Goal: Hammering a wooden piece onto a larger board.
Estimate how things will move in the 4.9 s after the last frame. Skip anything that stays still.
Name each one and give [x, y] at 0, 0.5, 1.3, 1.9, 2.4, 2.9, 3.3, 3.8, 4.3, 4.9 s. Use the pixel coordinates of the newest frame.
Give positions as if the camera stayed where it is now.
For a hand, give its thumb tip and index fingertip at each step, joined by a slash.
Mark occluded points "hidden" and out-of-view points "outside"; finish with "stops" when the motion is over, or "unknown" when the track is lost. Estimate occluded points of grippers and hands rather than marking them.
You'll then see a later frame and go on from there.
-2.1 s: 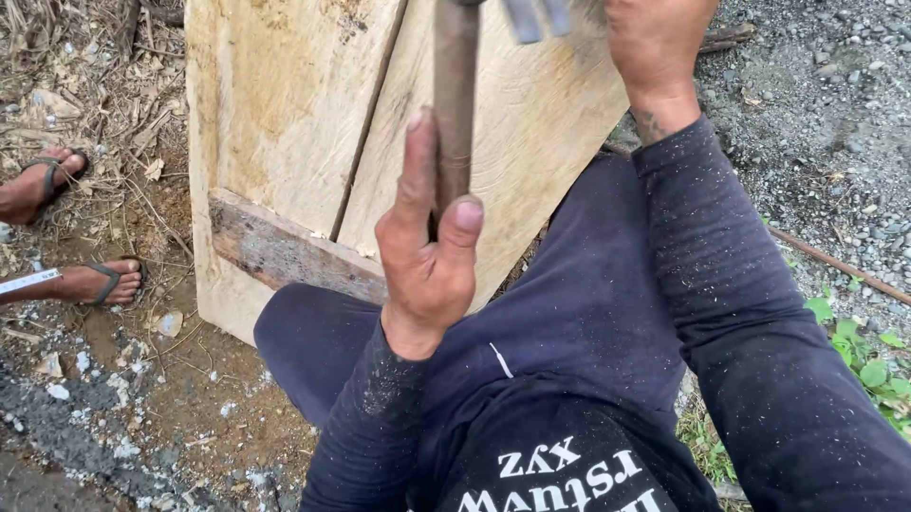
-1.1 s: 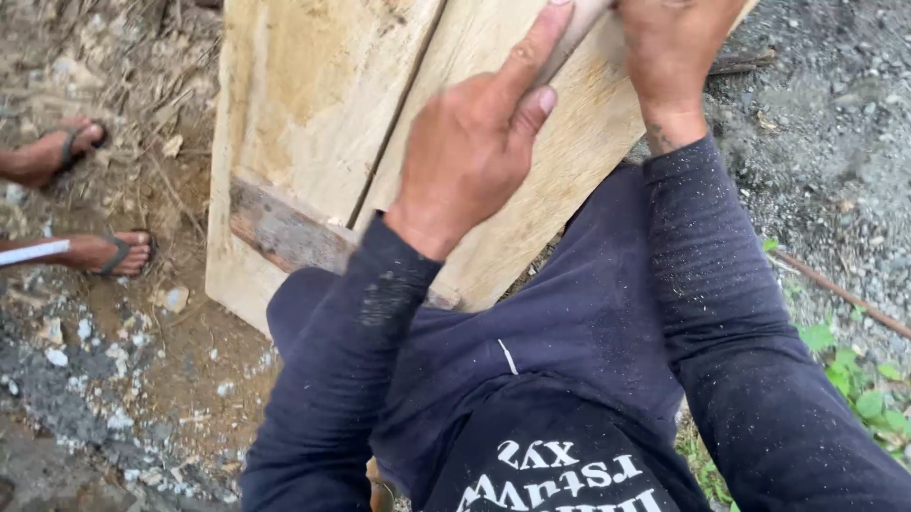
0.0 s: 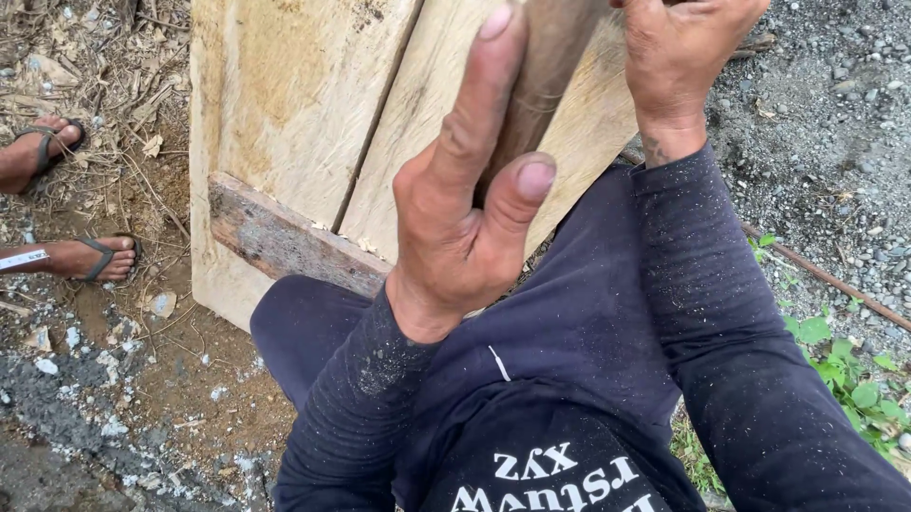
claw hammer with wooden handle: [555, 43] [601, 26] [365, 126] [453, 124] [522, 100] [636, 84] [620, 88] [252, 213] [206, 241] [292, 201]
chisel with pale-capped handle: hidden [677, 2] [419, 98] outside [659, 3] [635, 17] [618, 19] [401, 256] [430, 193] [557, 12]
left hand: [541, 164]/[475, 81] [559, 128]/[557, 40] [426, 224]/[351, 151] [465, 226]/[425, 150] [502, 214]/[466, 136] [569, 179]/[592, 109] [563, 195]/[584, 134] [316, 267]/[261, 236] [265, 290]/[206, 257] [349, 261]/[284, 211]
right hand: outside/[632, 4] outside/[660, 7] [416, 107]/[415, 73] outside outside/[622, 7] [604, 11]/outside [586, 27]/[604, 8] [455, 163]/[436, 137] [377, 236]/[362, 219] [486, 36]/[488, 1]

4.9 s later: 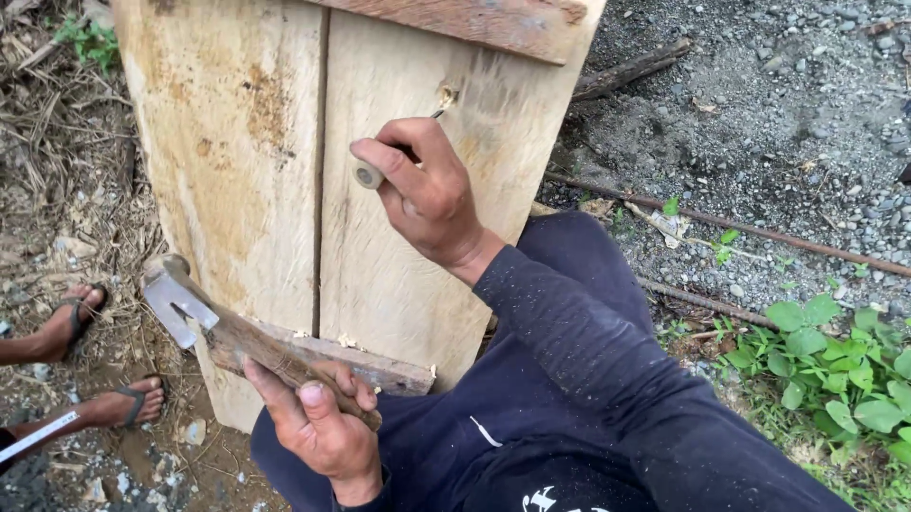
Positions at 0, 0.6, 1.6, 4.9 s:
claw hammer with wooden handle: [249, 341] [196, 306] [321, 186] [340, 164]
chisel with pale-capped handle: [399, 154] [446, 115] [451, 120] hidden
left hand: [310, 382]/[247, 349] [323, 343]/[212, 350] [350, 259]/[301, 220] [365, 229]/[304, 183]
right hand: [374, 163]/[356, 147] [390, 141]/[393, 110] [409, 154]/[409, 130] unknown

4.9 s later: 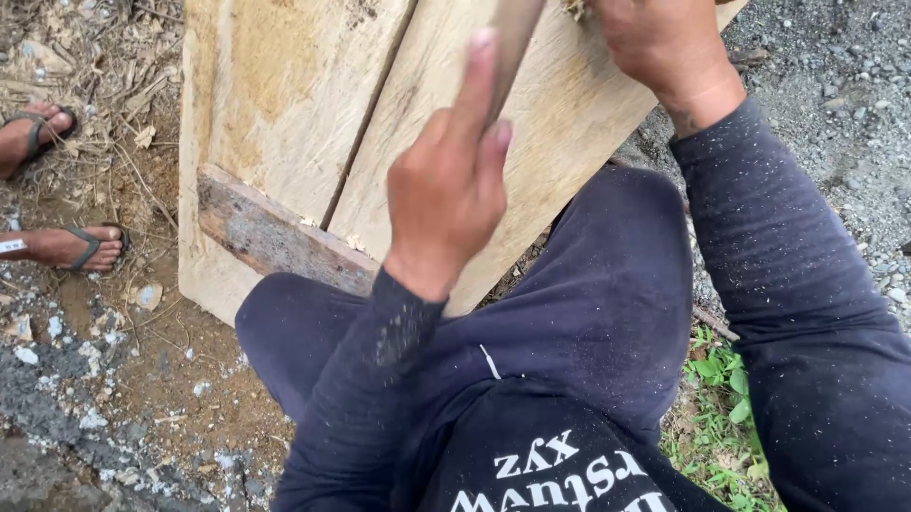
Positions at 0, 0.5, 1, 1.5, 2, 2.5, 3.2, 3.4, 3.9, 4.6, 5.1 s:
claw hammer with wooden handle: [515, 28] [403, 77] [501, 58] [584, 56] [422, 122] [465, 62] [547, 23] [597, 31] [407, 103] [428, 129] outside
chisel with pale-capped handle: hidden [676, 11] [675, 9] [673, 7] [672, 5] outside outside outside [611, 12] outside outside
left hand: [499, 120]/[471, 36] [435, 176]/[377, 109] [505, 158]/[445, 90] [544, 145]/[528, 65] [458, 206]/[407, 148] [474, 179]/[419, 102] [521, 122]/[503, 32] [547, 153]/[526, 54] [433, 195]/[389, 134] [445, 218]/[402, 164] [533, 173]/[482, 55]

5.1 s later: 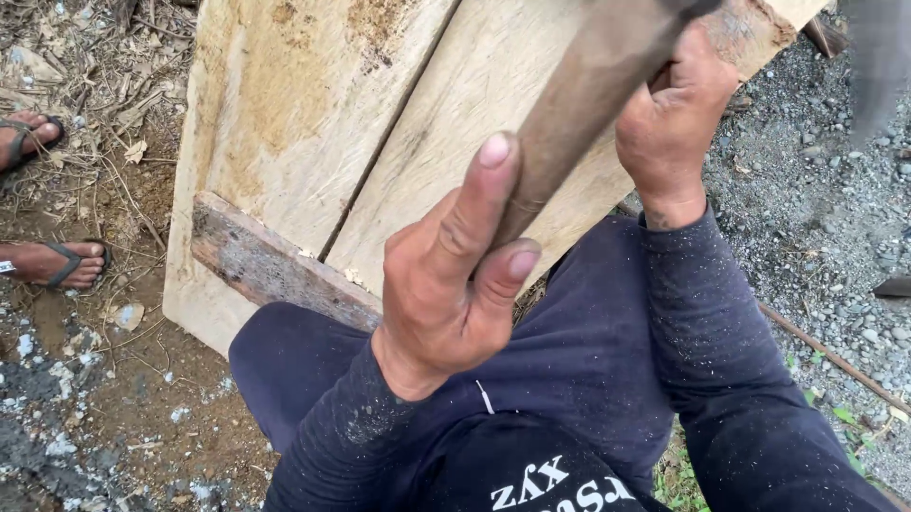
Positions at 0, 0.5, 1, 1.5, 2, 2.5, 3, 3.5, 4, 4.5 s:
claw hammer with wooden handle: [584, 92] [597, 76] [477, 93] [505, 110] [516, 112] [519, 102] [433, 164] [396, 205] [447, 153] [534, 41]
chisel with pale-capped handle: [637, 28] [624, 32] [612, 36] [586, 34] [568, 48] [570, 56] outside outside [605, 11] [582, 11]
left hand: [525, 244]/[483, 142] [536, 197]/[525, 110] [471, 179]/[446, 107] [492, 204]/[474, 129] [498, 209]/[482, 132] [477, 181]/[462, 96] [445, 240]/[409, 186] [412, 264]/[378, 217] [449, 236]/[417, 176] [506, 136]/[488, 58]
right hand: [609, 43]/[621, 34] [607, 45]/[623, 31] [579, 52]/[593, 35] [559, 48]/[572, 16] [538, 41]/[551, 26] [560, 83]/outside outside [608, 3]/[613, 1] [595, 32]/[593, 33] [584, 40]/[576, 29]

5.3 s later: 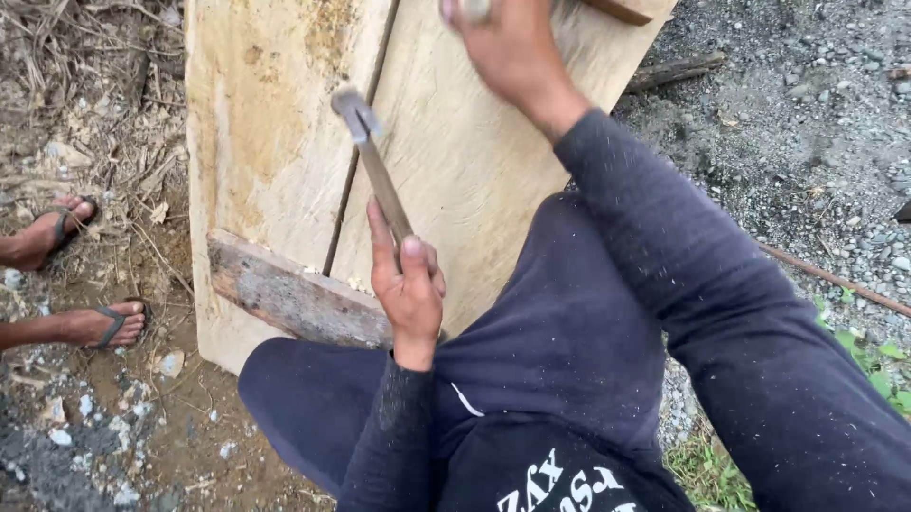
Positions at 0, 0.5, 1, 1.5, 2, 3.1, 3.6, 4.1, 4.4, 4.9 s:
claw hammer with wooden handle: [380, 182] [372, 173] [381, 90] [483, 54] [327, 127] [457, 71] [394, 161] [413, 104] [462, 75] [454, 72]
chisel with pale-capped handle: [516, 26] [520, 31] [516, 33] [542, 23] [443, 139] [524, 27] [568, 122] [529, 32] [526, 33] [520, 33]
left hand: [412, 246]/[371, 208] [390, 240]/[354, 193] [403, 179]/[343, 114] [479, 144]/[462, 71] [377, 196]/[329, 150] [453, 155]/[421, 84] [418, 207]/[376, 152] [423, 206]/[378, 147] [466, 148]/[431, 80] [453, 167]/[427, 106]

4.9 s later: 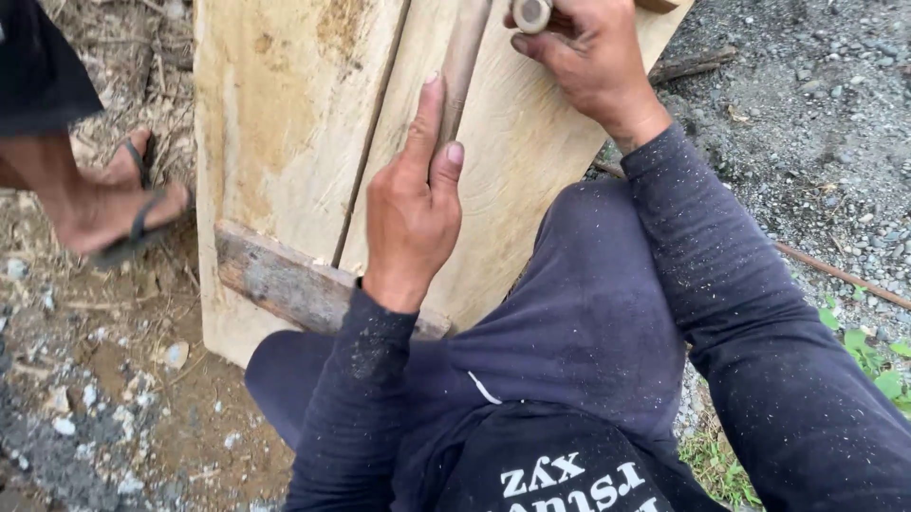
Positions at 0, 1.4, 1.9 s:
claw hammer with wooden handle: [463, 57] [396, 94] [394, 237]
chisel with pale-capped handle: [531, 17] [533, 26] [567, 18]
left hand: [460, 157]/[434, 93] [450, 169]/[419, 112] [416, 268]/[381, 228]
right hand: [520, 42]/[521, 26] [529, 50]/[521, 0] [538, 31]/outside

